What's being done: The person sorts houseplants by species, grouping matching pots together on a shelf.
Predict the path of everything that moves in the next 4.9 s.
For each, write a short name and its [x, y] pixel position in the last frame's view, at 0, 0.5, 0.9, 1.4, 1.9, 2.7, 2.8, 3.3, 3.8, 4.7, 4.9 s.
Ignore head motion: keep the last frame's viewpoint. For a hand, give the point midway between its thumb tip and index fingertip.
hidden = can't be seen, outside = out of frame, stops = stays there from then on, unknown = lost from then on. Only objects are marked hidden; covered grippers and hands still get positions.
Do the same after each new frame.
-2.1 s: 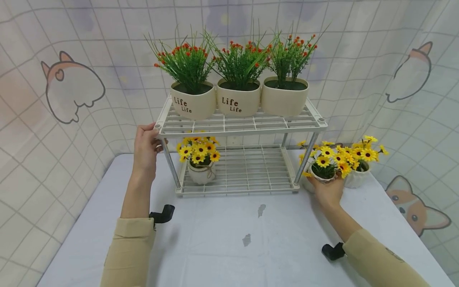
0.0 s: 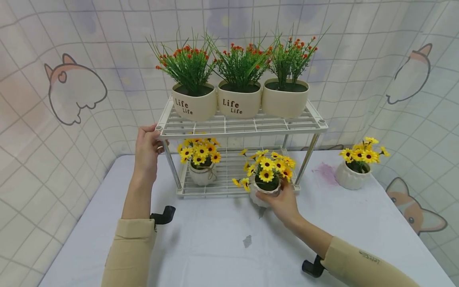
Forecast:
white ceramic pot of yellow sunflowers: [265, 182] [252, 173] [247, 169] [241, 164] stops
right hand: [265, 180] [253, 173] [248, 169] [241, 165] [243, 167] [272, 181] [280, 181] [323, 181] [354, 177] [352, 168] [353, 168]

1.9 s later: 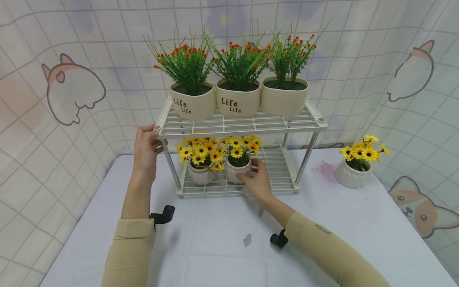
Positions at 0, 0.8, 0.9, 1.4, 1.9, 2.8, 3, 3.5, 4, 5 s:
white ceramic pot of yellow sunflowers: [356, 166] [356, 166] [356, 166] [356, 166] [356, 166] [355, 166] [356, 167] [357, 172] [346, 179] [310, 196]
right hand: [242, 166] [272, 180] [280, 180] [323, 180] [355, 176] [353, 166] [353, 166] [355, 170] [345, 178] [309, 193]

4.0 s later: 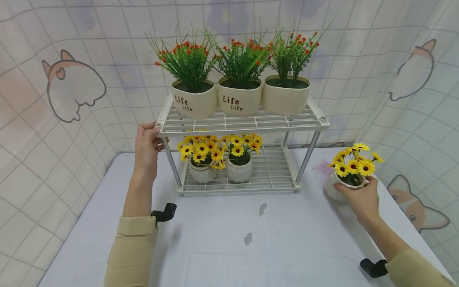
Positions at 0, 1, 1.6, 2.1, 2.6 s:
white ceramic pot of yellow sunflowers: [348, 179] [312, 194] [290, 185] [281, 175] [275, 167]
right hand: [346, 178] [309, 192] [290, 182] [280, 173] [275, 168]

